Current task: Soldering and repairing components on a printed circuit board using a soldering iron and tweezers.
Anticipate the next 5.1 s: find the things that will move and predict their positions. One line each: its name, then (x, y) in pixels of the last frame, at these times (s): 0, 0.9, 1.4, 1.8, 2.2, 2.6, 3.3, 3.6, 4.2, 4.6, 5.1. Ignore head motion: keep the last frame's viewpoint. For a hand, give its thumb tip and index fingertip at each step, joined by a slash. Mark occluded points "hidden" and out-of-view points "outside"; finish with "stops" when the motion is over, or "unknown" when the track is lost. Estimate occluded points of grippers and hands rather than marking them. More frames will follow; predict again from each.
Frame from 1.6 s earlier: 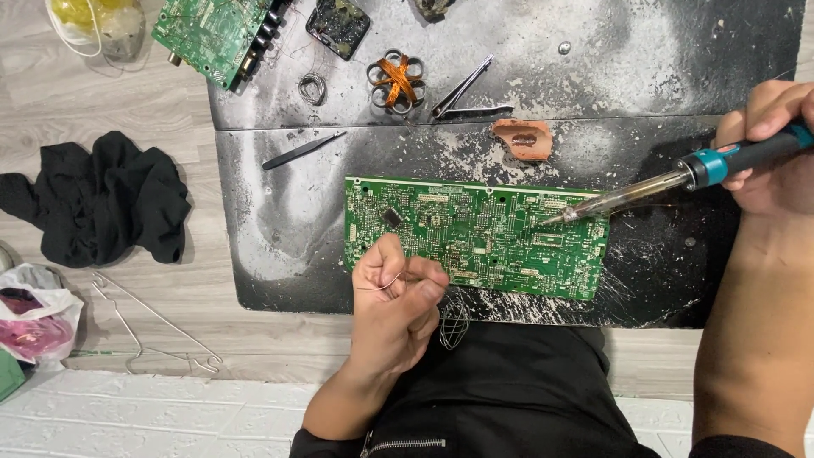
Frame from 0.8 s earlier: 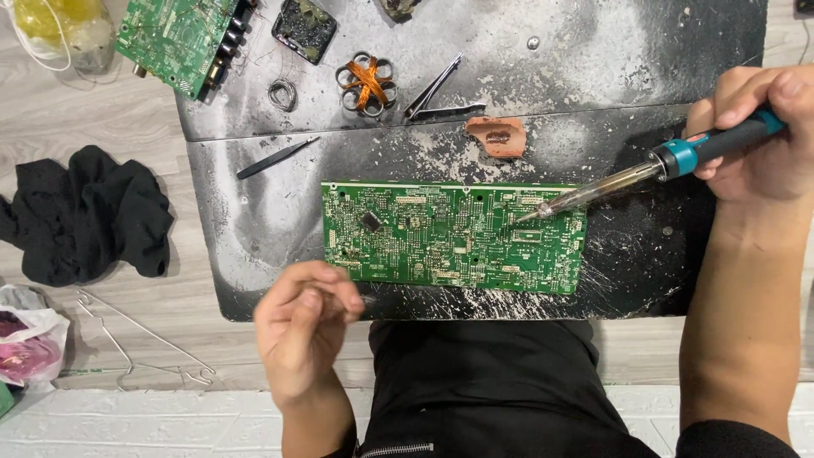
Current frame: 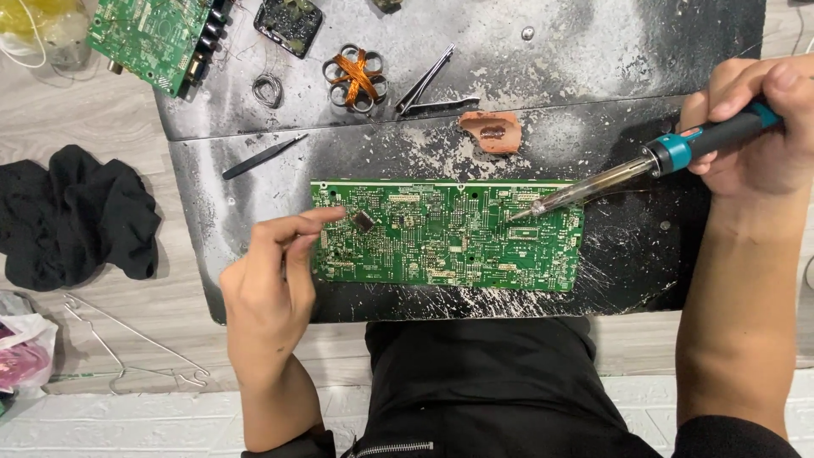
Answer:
teal and black soldering iron: (659, 156) (653, 154) (659, 158) (630, 172) (617, 174) stops
loose bundle of thin solder wire: hidden hidden (312, 193) hidden hidden hidden hidden hidden (358, 185) stops
left hand: (314, 230)/(312, 230) (344, 203)/(337, 200) (446, 193)/(445, 193) (465, 199)/(462, 197) (459, 204)/(465, 200) (464, 206)/(467, 202) (464, 210)/(467, 208) stops
right hand: (783, 73)/(731, 116) (767, 78)/(720, 109) (770, 76)/(723, 111) (728, 95)/(693, 130) (716, 102)/(684, 134) (716, 103)/(680, 137) (720, 106)/(686, 140) stops

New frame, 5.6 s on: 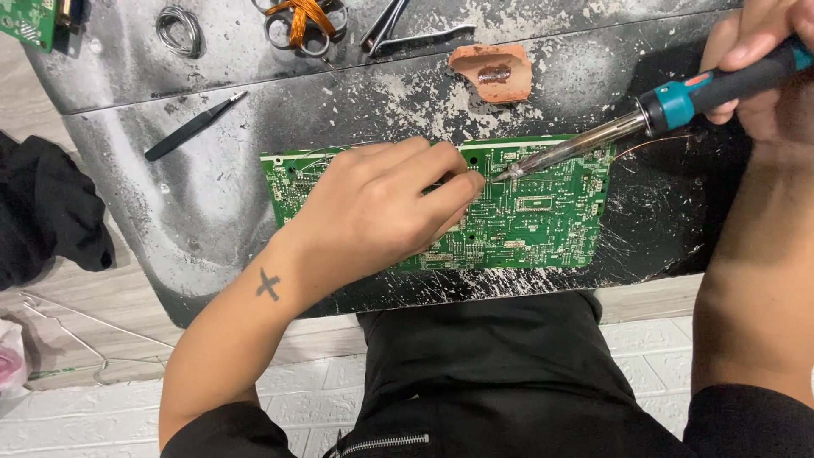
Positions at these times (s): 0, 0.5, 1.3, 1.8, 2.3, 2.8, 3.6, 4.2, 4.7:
left hand: (463, 182)/(462, 182) (454, 179)/(458, 179) (454, 191)/(463, 188) (452, 189)/(465, 184) (456, 189)/(466, 184) (460, 191)/(465, 190) (464, 195)/(471, 190) (458, 192)/(454, 191) (401, 181)/(400, 175)
right hand: (800, 15)/(738, 62) (801, 23)/(744, 62) (799, 18)/(743, 64) (802, 25)/(741, 61) (808, 14)/(750, 58) (799, 5)/(744, 67) (799, 1)/(746, 63) (812, 2)/(757, 52) outside/(759, 58)

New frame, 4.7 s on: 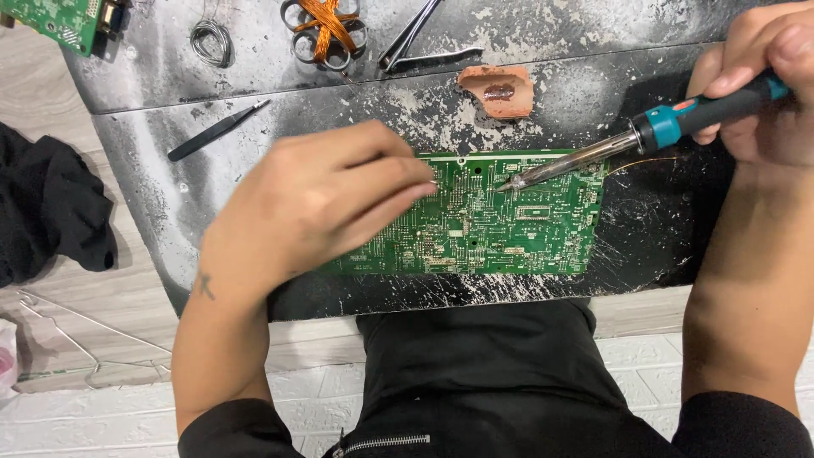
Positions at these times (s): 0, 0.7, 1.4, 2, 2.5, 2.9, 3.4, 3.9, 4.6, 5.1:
black tweezers: (216, 131) (216, 131) (213, 129) (340, 167) (458, 203) (466, 201) (462, 201) stops
left hand: (420, 182)/(420, 176) (271, 176)/(264, 155) (215, 141)/(204, 124) (332, 234)/(321, 220) (439, 204)/(439, 199) (446, 201)/(447, 199) (438, 200)/(441, 201) stops

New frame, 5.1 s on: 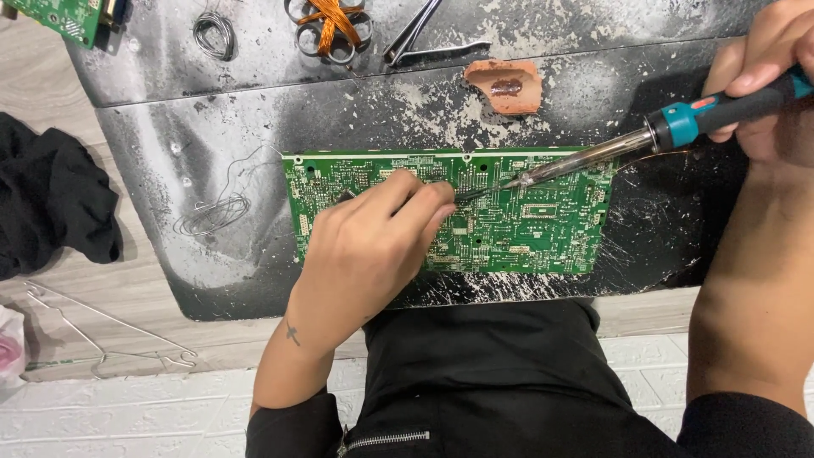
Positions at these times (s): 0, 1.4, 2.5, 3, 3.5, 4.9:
black tweezers: (458, 198) (456, 199) (456, 198) (456, 198) (452, 197) (440, 197)
right hand: (805, 41)/(756, 84) outside/(764, 81) (811, 53)/(753, 91) (806, 81)/(754, 90) stops

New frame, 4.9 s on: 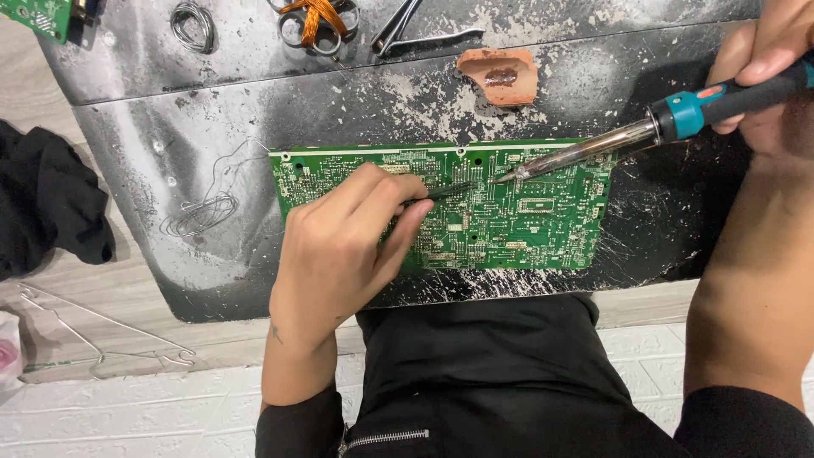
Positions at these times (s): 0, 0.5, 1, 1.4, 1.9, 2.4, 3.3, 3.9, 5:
teal and black soldering iron: (665, 120) (654, 124) (649, 126) (653, 124) (653, 125) (650, 124) (648, 122) (646, 122) (656, 123)
left hand: (424, 199)/(421, 191) (437, 199)/(438, 191) (437, 198)/(434, 191) stops
right hand: (813, 62)/(762, 72) (811, 30)/(759, 74) outside/(754, 74) (808, 30)/(752, 81) (807, 34)/(753, 81) (802, 33)/(743, 82) (799, 32)/(738, 81) (795, 33)/(736, 80) (795, 88)/(745, 79)

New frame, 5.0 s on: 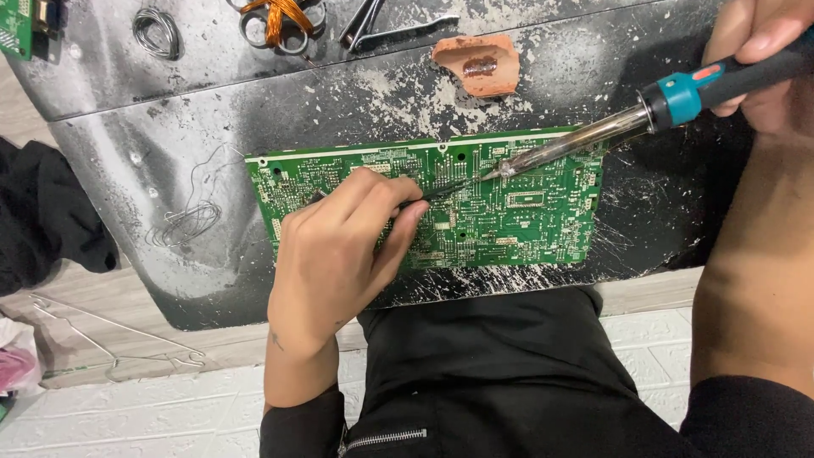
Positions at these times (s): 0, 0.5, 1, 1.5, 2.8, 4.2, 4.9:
teal and black soldering iron: (658, 106) (662, 107) (661, 106) (660, 107) (721, 0) (646, 3) (612, 24)
black tweezers: (422, 197) (420, 196) (423, 198) (421, 197) (357, 188) (339, 182) (318, 195)
left hand: (414, 202)/(410, 194) (410, 200)/(409, 192) (414, 201)/(414, 192) (412, 200)/(411, 192) (354, 189)/(343, 185) (335, 187)/(319, 201) (318, 196)/(305, 208)
right hand: (811, 62)/(755, 53) (804, 68)/(755, 53) (801, 67)/(752, 53) (801, 65)/(750, 55) outside outside outside/(763, 27)

